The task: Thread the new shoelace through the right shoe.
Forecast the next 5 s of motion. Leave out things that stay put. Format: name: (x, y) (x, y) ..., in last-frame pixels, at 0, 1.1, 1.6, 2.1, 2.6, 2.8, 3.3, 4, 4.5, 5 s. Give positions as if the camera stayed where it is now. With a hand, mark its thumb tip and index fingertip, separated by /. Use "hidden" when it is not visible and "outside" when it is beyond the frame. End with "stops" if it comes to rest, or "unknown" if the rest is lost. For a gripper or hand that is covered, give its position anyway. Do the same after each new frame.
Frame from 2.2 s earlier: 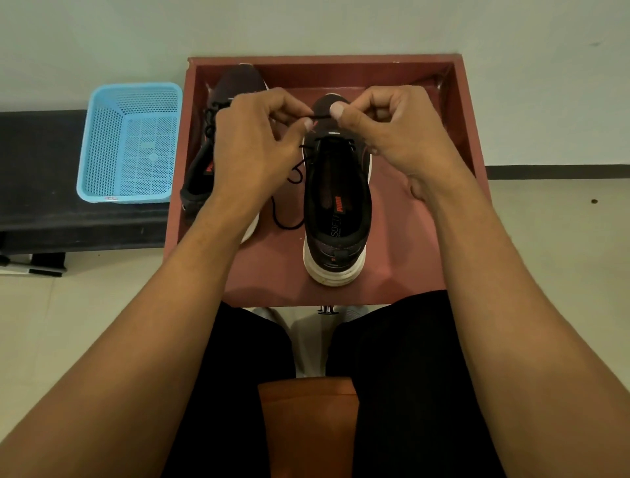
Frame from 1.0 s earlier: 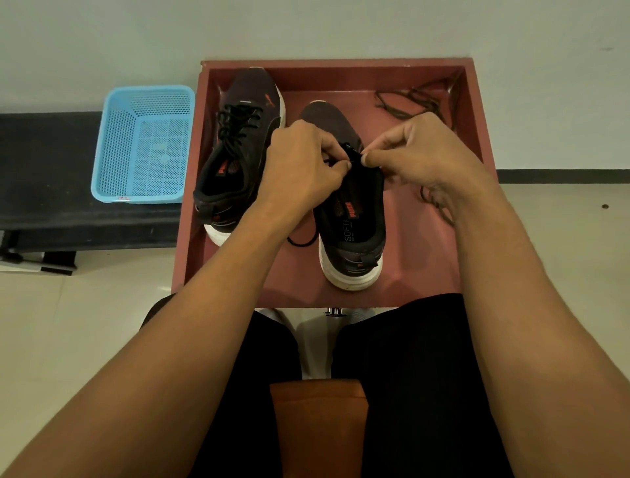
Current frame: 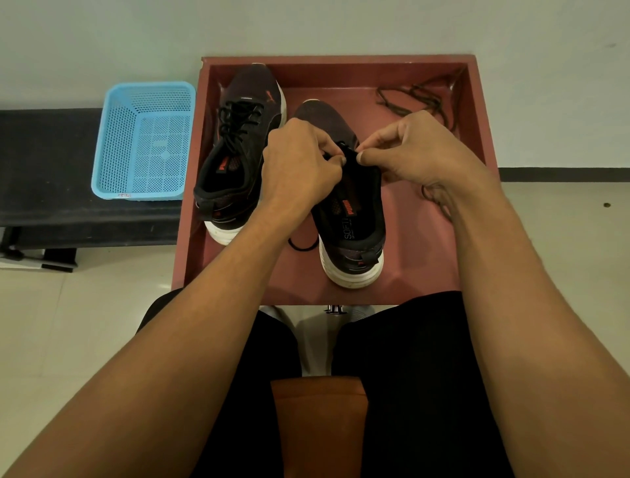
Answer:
black shoelace: (348, 151) (349, 152) (349, 152) (345, 150) (344, 152) (345, 152) (345, 152) (330, 151) (335, 148) (334, 145)
left hand: (342, 154)/(340, 150) (346, 157)/(344, 152) (343, 157)/(341, 152) (338, 157)/(340, 155) (339, 159)/(340, 156) (341, 158)/(341, 155) (345, 159)/(341, 149) (333, 177)/(291, 191) (326, 171)/(296, 199) (315, 169)/(300, 183)
right hand: (361, 159)/(358, 159) (362, 159)/(358, 160) (363, 157)/(354, 160) (362, 163)/(356, 163) (360, 161)/(352, 162) (358, 153)/(353, 162) (357, 155)/(355, 176) (360, 156)/(351, 150) (374, 176)/(375, 178) (380, 179)/(381, 183)

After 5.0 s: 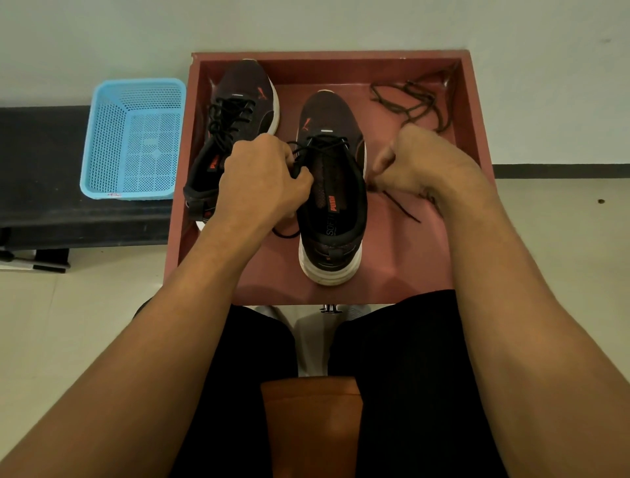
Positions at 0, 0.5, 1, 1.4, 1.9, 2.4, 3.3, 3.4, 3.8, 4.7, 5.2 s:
black shoelace: (327, 143) (329, 143) (330, 144) (333, 147) (351, 135) (364, 136) (317, 147) (316, 148) (312, 153) stops
left hand: (308, 167)/(292, 181) (306, 167)/(292, 181) (302, 169)/(292, 184) (309, 169)/(294, 180) (347, 130)/(342, 130) (350, 170)/(346, 168) (299, 158)/(302, 161) (299, 160)/(302, 161) (300, 160)/(299, 161) (306, 152)/(308, 149) (300, 163)/(307, 164)
right hand: (374, 177)/(375, 181) (366, 161)/(365, 168) (357, 158)/(354, 161) (374, 167)/(374, 176) (341, 101)/(347, 123) (398, 57)/(410, 69) (328, 154)/(329, 153) (325, 159)/(328, 155) (317, 154)/(320, 152) (311, 156)/(315, 159) (316, 166)/(324, 159)

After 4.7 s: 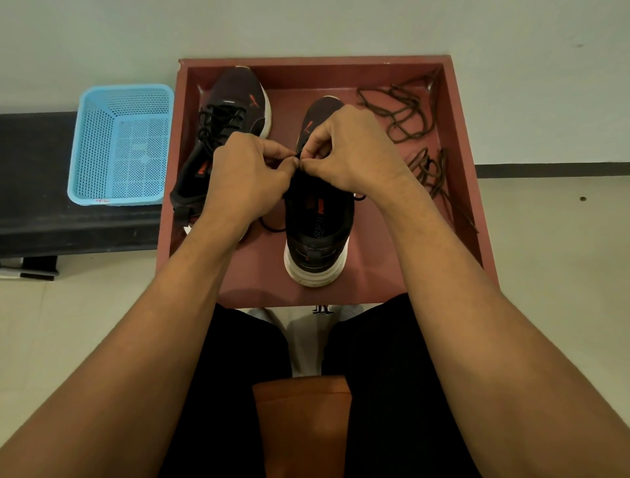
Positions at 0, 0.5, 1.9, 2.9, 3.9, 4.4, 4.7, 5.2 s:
left hand: (293, 157)/(296, 153) (288, 167)/(295, 168) (289, 161)/(298, 154) (289, 169)/(299, 163) (293, 137)/(280, 158) (279, 94)/(286, 120) (279, 108)/(287, 129) (280, 107)/(287, 125)
right hand: (298, 160)/(302, 163) (304, 170)/(311, 163) (312, 178)/(310, 165) (337, 167)/(342, 150) (329, 137)/(326, 131) (294, 159)/(301, 163) (318, 123)/(318, 138) (305, 159)/(305, 154)

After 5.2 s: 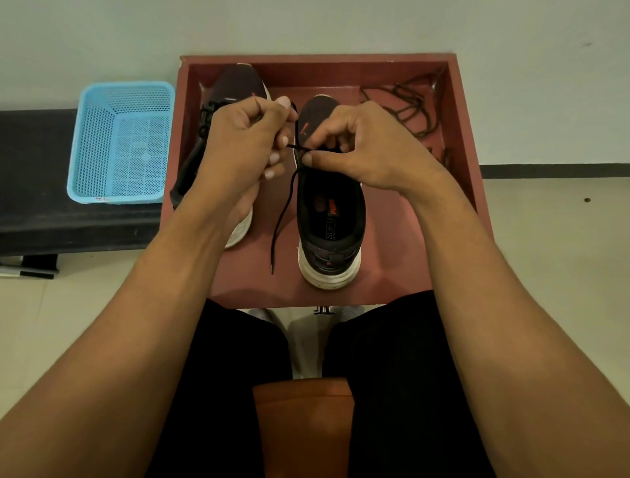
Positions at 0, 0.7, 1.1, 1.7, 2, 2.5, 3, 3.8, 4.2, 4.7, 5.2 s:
black sneaker with white sole: (330, 194) (330, 194) (329, 194) (327, 191) (329, 191) (320, 189) stops
black shoelace: (299, 149) (307, 127) (331, 151) (329, 150) (328, 148) (327, 150) (314, 149) (314, 147) (314, 151) (314, 150) (330, 148)
left hand: (282, 105)/(289, 123) (329, 114)/(327, 104) (330, 144)/(327, 141) (335, 160)/(330, 155) (333, 159)/(329, 154) (328, 175)/(310, 141) (315, 169)/(285, 139) (279, 152)/(285, 152) (272, 171)/(284, 165) (288, 149)/(288, 151) (299, 181)/(287, 180)
right hand: (308, 157)/(307, 152) (319, 104)/(338, 152) (333, 165)/(354, 176) (345, 170)/(346, 171) (344, 161)/(343, 165) (357, 170)/(355, 176) (348, 172)/(343, 165) (342, 163)/(339, 167) (357, 176)/(363, 185) (355, 152)/(353, 156) (358, 93)/(356, 79)

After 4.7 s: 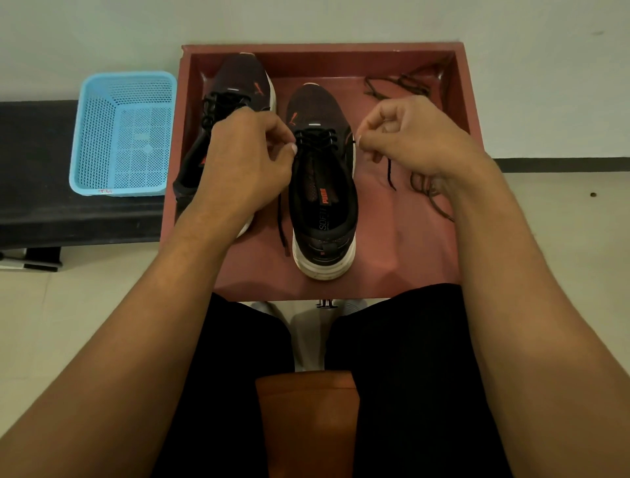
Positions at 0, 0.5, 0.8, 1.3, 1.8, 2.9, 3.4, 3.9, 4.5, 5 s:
black sneaker with white sole: (323, 182) (323, 182) (329, 182) (333, 178) stops
black shoelace: (319, 141) (335, 139) (339, 136) (357, 145) (326, 144) (314, 147) (305, 155) (310, 155) (302, 153) (302, 154)
left hand: (293, 140)/(292, 142) (304, 172)/(292, 171) (304, 168)/(297, 168) (298, 163)/(297, 162) (296, 164)/(296, 161) (302, 163)/(299, 160) (284, 160)/(288, 168) (298, 157)/(303, 152) (281, 188)/(283, 192) (284, 159)/(283, 157)
right hand: (360, 143)/(358, 147) (365, 81)/(363, 67) (357, 85)/(360, 75) (341, 89)/(337, 117) (328, 134)/(317, 131) (310, 163)/(316, 157) (314, 175)/(323, 155) (320, 172)/(322, 155) (344, 163)/(340, 139) (349, 129)/(347, 118)

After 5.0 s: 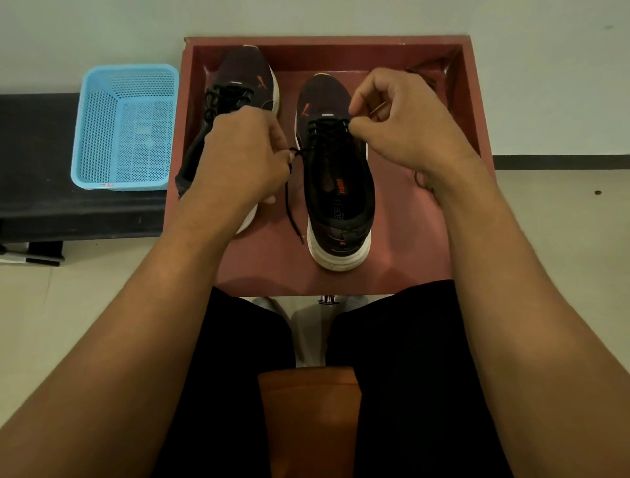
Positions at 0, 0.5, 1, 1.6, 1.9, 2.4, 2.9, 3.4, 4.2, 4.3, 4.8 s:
black shoelace: (305, 148) (311, 148) (307, 148) (306, 138) (303, 127) (302, 134) (338, 116) (340, 128) (342, 133) stops
left hand: (287, 153)/(286, 151) (303, 174)/(304, 144) (300, 125)/(299, 145) (301, 97)/(292, 109) (291, 86)/(306, 83) (286, 89)/(299, 74) (333, 100)/(350, 80) (335, 122)/(334, 120) (348, 147)/(343, 143) (348, 147)/(343, 143) (346, 152)/(344, 146)
right hand: (353, 122)/(351, 112) (362, 112)/(358, 101) (358, 112)/(350, 103) (330, 130)/(322, 124) (289, 155)/(306, 162) (314, 153)/(316, 155) (341, 115)/(339, 127) (348, 119)/(359, 129) (357, 153)/(360, 155) (356, 152)/(359, 156) (362, 161)/(361, 160)

